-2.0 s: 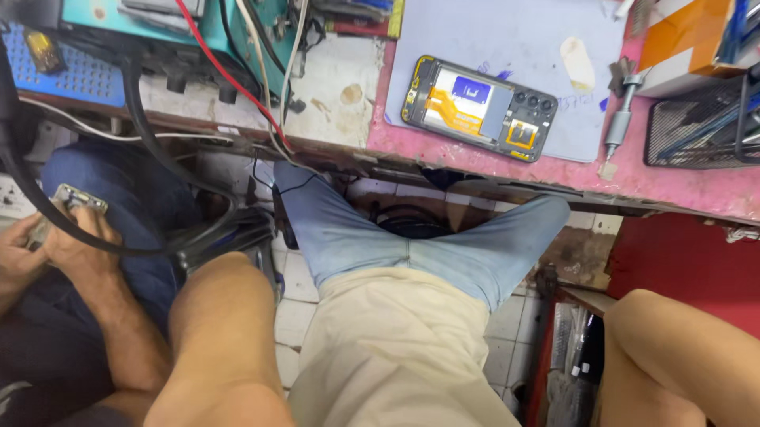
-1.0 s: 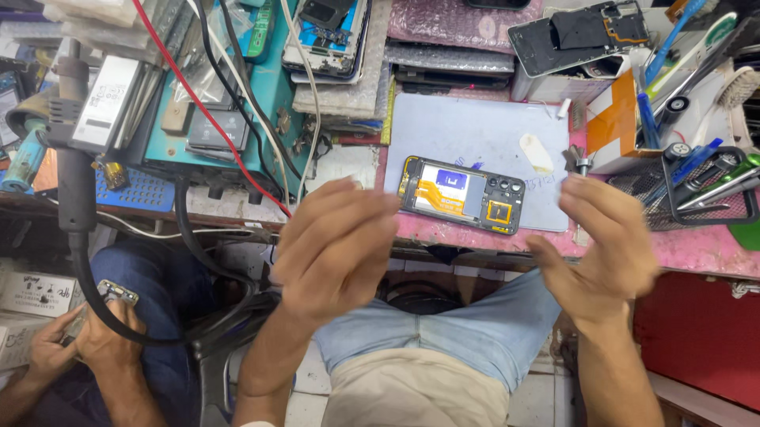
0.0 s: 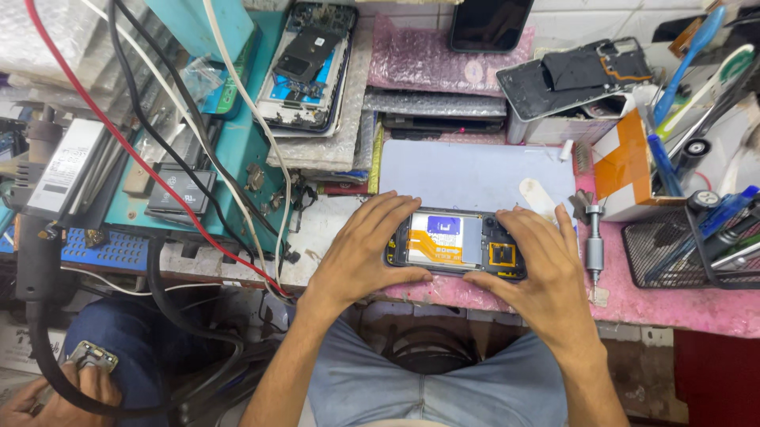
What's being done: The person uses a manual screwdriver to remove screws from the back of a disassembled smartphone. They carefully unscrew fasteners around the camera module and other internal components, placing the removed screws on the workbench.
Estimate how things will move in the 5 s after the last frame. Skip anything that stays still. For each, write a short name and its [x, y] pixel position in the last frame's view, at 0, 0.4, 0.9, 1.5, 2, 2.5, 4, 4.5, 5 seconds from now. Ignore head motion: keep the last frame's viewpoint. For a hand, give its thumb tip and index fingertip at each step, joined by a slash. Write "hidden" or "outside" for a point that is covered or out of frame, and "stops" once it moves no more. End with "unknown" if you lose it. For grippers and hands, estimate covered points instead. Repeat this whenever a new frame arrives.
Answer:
opened smartphone with orange flex cable: [456, 241] [447, 266] [443, 265] [461, 246] [461, 249] [467, 244] [486, 241] stops
grey precision screwdriver: [594, 247] [594, 247] [594, 247] [594, 247] [606, 299] [609, 269] [370, 291] [364, 293] [360, 295]
left hand: [424, 279]/[414, 201] [420, 309]/[406, 230] [415, 320]/[402, 240] [423, 307]/[415, 222] [420, 305]/[410, 222] [422, 299]/[414, 224] [410, 289]/[394, 244] stops
right hand: [470, 278]/[501, 217] [463, 303]/[492, 243] [456, 319]/[486, 248] [470, 312]/[512, 237] [585, 273]/[607, 250] [592, 257]/[626, 226] [412, 275]/[429, 253] [410, 274]/[426, 256] [410, 276]/[427, 259]

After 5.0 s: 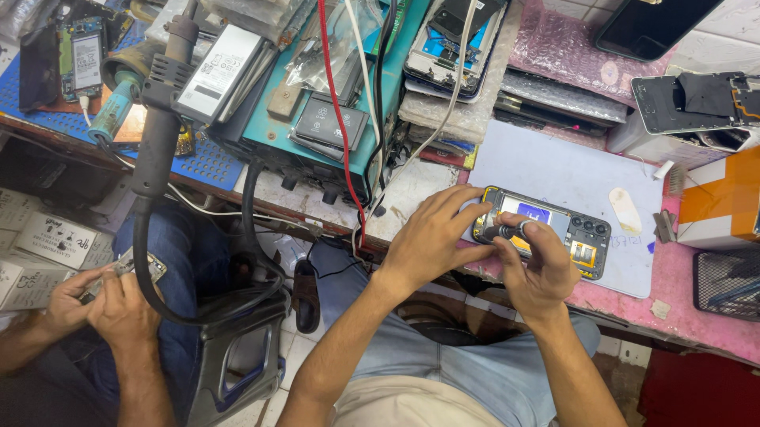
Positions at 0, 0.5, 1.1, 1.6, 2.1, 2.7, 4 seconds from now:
grey precision screwdriver: [509, 230] [506, 229] [506, 223] [508, 225] [518, 214] [523, 221] [514, 225]
right hand: [495, 239]/[531, 224] [487, 234]/[526, 220] [504, 235]/[522, 213] [524, 235]/[532, 214] [530, 233]/[548, 206] [516, 229]/[561, 206] [507, 233]/[542, 211]

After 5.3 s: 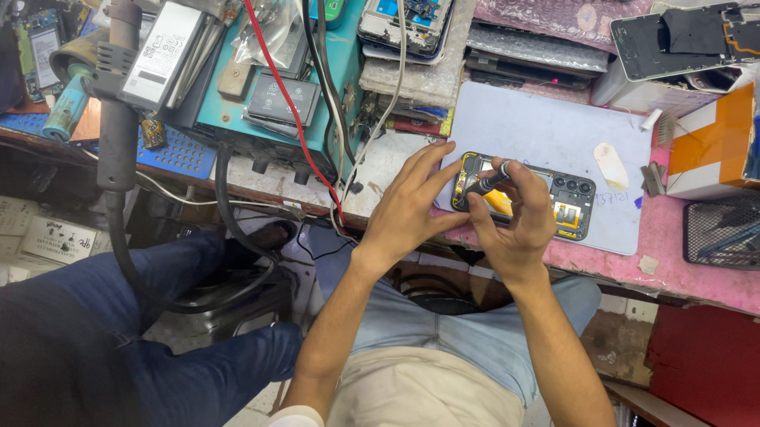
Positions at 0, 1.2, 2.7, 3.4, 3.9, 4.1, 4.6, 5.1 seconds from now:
grey precision screwdriver: [488, 181] [567, 184] [629, 205] [593, 221] [626, 230] [641, 227] [647, 226] [650, 226]
left hand: [464, 219]/[462, 161] [481, 205]/[487, 189] [454, 207]/[454, 157] [477, 216]/[482, 138] [409, 174]/[413, 167] [418, 162]/[415, 162] [553, 141]/[548, 135] [555, 165]/[538, 163]
right hand: [471, 193]/[513, 162] [551, 188]/[617, 182] [607, 209]/[682, 205] [571, 232]/[634, 219] [606, 233]/[680, 232] [625, 230]/[700, 230] [631, 223]/[704, 231] [631, 224]/[706, 232]

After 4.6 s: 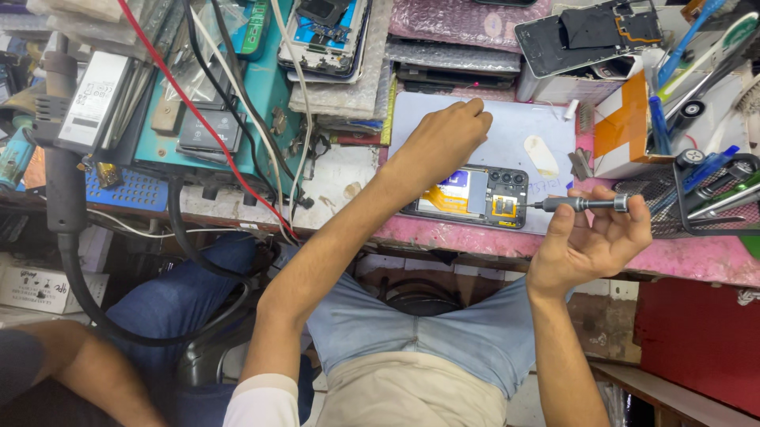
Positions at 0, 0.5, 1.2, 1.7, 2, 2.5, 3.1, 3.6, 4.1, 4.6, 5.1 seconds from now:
grey precision screwdriver: [578, 204] [581, 204] [591, 210] [613, 221] [611, 217] [558, 209] [516, 209] [515, 201] [513, 203] [521, 199] [576, 198]
left hand: [482, 135]/[477, 130] [489, 157]/[474, 157] [511, 156]/[507, 156] [550, 147]/[556, 138] [566, 141]/[577, 135] [471, 224]/[489, 156] [460, 232]/[478, 152] [435, 200]/[431, 141] [434, 215]/[456, 188] [468, 225]/[484, 209] [482, 226]/[486, 220]
right hand: [563, 204]/[629, 202] [564, 205]/[632, 203] [575, 209]/[645, 213] [602, 217]/[673, 231] [600, 215]/[670, 227] [539, 219]/[599, 205] [494, 212]/[538, 205] [531, 215]/[533, 190] [523, 210]/[536, 187] [540, 209]/[552, 180] [565, 205]/[620, 188]

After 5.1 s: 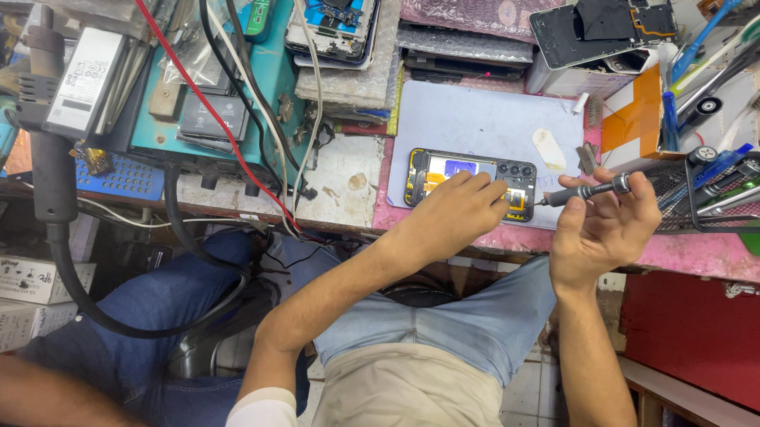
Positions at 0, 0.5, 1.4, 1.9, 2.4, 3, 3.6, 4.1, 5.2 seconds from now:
grey precision screwdriver: [582, 191] [566, 195] [568, 201] [553, 201] [562, 196] [565, 190] [567, 194] [588, 201] [565, 204]
left hand: [486, 218]/[491, 212] [490, 215]/[492, 212] [487, 210]/[487, 198] [472, 124]/[472, 117] [482, 119]/[481, 107] [500, 149]/[504, 141] [514, 206]/[518, 202] [526, 204]/[523, 200] [516, 187]/[511, 182]
right hand: [571, 198]/[627, 182] [555, 200]/[608, 182] [522, 194]/[595, 195] [548, 208]/[579, 192] [558, 206]/[588, 179] [561, 202]/[593, 173] [551, 196]/[608, 179] [571, 199]/[633, 192] [554, 207]/[600, 189]

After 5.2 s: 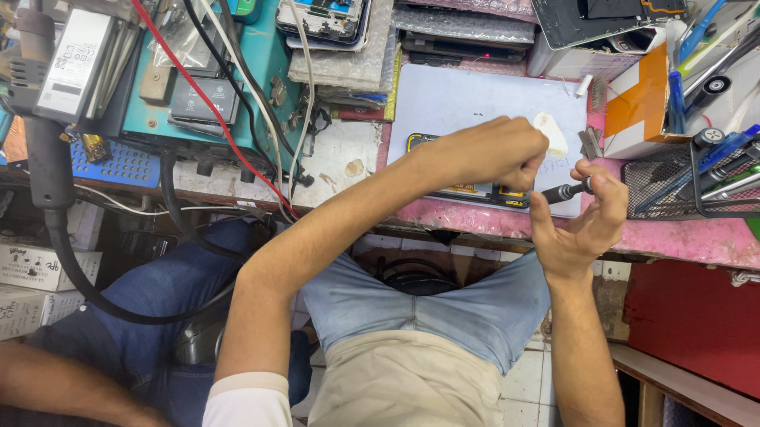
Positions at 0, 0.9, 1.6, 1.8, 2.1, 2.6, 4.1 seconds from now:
grey precision screwdriver: [565, 191] [567, 189] [576, 180] [579, 182] [573, 184] [558, 191] [563, 196]
left hand: [516, 175]/[511, 170] [483, 99]/[487, 89] [505, 190]/[525, 181] [509, 196]/[519, 189] stops
right hand: [554, 194]/[601, 175] [571, 200]/[605, 174] [562, 183]/[620, 167] [565, 185]/[622, 169] [557, 186]/[609, 172] [568, 198]/[588, 176] [549, 193]/[594, 180]

